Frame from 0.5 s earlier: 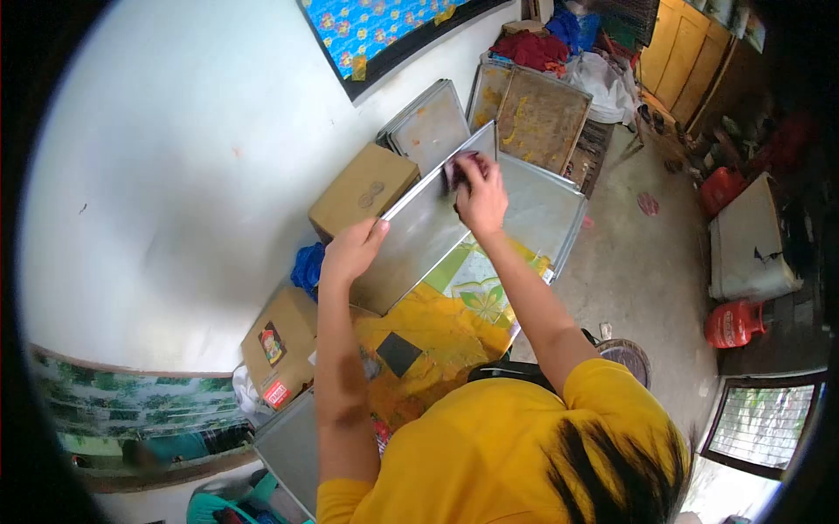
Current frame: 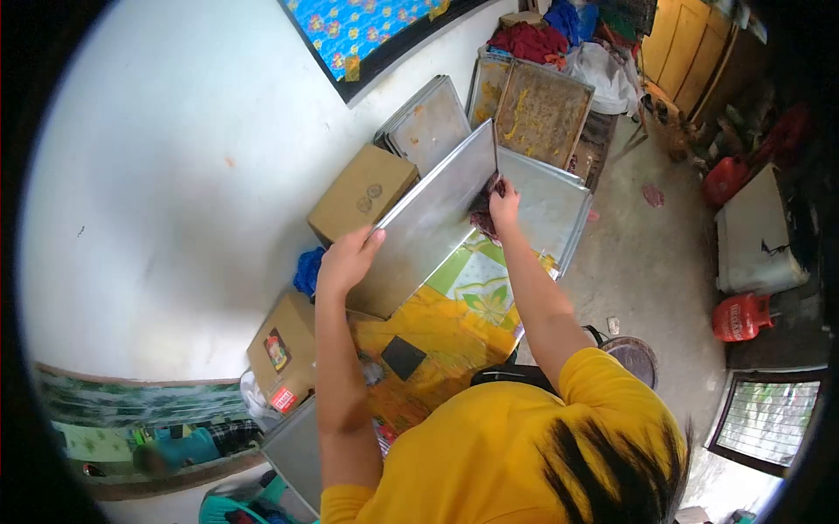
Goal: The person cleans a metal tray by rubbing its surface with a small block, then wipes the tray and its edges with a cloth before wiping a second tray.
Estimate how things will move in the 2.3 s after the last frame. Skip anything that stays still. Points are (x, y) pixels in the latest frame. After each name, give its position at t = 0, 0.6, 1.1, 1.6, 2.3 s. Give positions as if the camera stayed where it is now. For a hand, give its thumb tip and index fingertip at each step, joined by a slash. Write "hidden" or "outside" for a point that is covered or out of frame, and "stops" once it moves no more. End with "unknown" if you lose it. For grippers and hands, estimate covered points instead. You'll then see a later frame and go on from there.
large rectangular metal tray: (425, 223) (433, 220) (437, 230) (449, 233) (482, 300)
dark purple cloth: (484, 214) (418, 296) (370, 336) (405, 326) (580, 283)
left hand: (382, 233)/(372, 241) (383, 231)/(371, 243) (384, 233)/(375, 242) (395, 251)/(379, 254) (460, 365)/(462, 342)
right hand: (495, 192)/(501, 177) (425, 274)/(420, 275) (358, 316)/(355, 325) (393, 315)/(372, 295) (577, 241)/(555, 249)

